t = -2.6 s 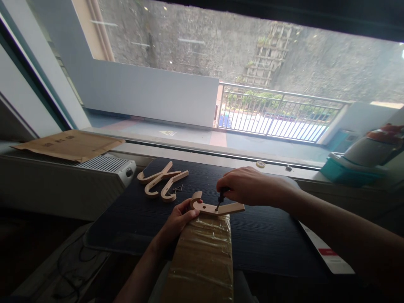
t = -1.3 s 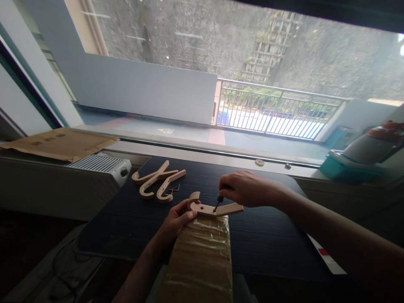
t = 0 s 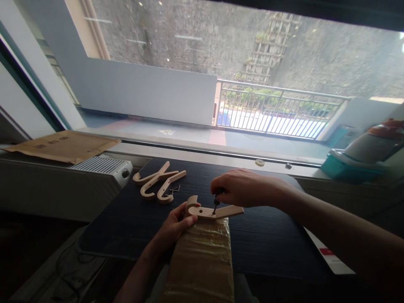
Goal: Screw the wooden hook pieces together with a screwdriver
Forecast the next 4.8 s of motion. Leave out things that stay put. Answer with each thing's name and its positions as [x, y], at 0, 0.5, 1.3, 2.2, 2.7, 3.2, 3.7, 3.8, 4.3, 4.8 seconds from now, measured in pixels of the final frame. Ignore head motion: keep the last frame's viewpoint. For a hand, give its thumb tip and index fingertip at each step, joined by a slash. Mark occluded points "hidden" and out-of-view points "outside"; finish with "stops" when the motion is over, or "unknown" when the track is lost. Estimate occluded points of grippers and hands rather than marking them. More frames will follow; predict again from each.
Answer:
tape-wrapped cardboard block: [201, 257] [204, 248] [203, 252] [202, 258] stops

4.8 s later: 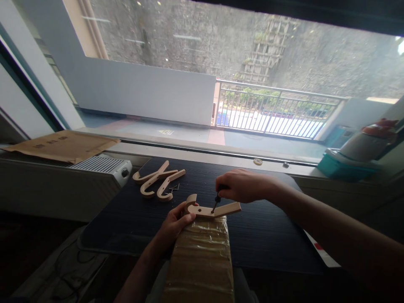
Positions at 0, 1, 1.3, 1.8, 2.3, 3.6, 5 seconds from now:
right hand: [221, 197]/[219, 197] [219, 194]/[220, 195] [213, 194]/[221, 194] [220, 189]/[216, 194] [217, 189]/[214, 192] [215, 190]/[218, 192] [223, 200]/[216, 202]

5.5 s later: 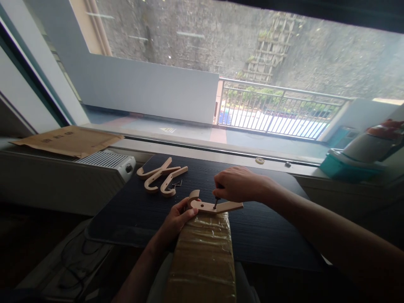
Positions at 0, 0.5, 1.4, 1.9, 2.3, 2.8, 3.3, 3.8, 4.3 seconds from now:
black-handled screwdriver: [218, 197] [218, 195] [237, 200] [227, 219] [235, 218] [251, 210] [253, 188] [257, 171] [216, 222]
wooden hook piece: [214, 208] [214, 207] [212, 209] [221, 199] [218, 187] [206, 179] [204, 186] [199, 210] [197, 203]
tape-wrapped cardboard block: [205, 252] [204, 251] [203, 252] [206, 243] [213, 224] [218, 220] [222, 217] [217, 195] [215, 190]
left hand: [199, 210]/[201, 203] [199, 209]/[201, 203] [187, 220]/[184, 217] [208, 214]/[199, 194] [208, 211]/[201, 186] [199, 204]/[192, 192] [174, 205]/[185, 191] [202, 214]/[191, 188] [202, 206]/[191, 189]
right hand: [216, 193]/[222, 193] [226, 191]/[222, 197] [243, 204]/[236, 200] [235, 225]/[227, 215] [246, 230]/[239, 212] [262, 223]/[252, 210] [261, 197]/[254, 190] [264, 181]/[259, 172] [222, 233]/[219, 220]

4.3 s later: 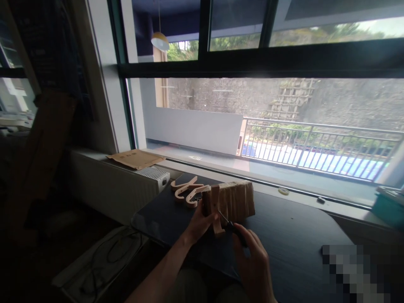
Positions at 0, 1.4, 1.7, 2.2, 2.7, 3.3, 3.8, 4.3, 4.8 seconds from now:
wooden hook piece: [215, 210] [219, 221] stops
left hand: [220, 212]/[212, 198] [221, 222]/[213, 205] stops
right hand: [235, 238]/[233, 226] [227, 234]/[222, 227] [232, 230]/[229, 226] [230, 227]/[228, 224] [232, 235]/[226, 234] [225, 230]/[228, 218] [231, 223]/[229, 226] [233, 236]/[225, 227] [235, 228]/[232, 226]

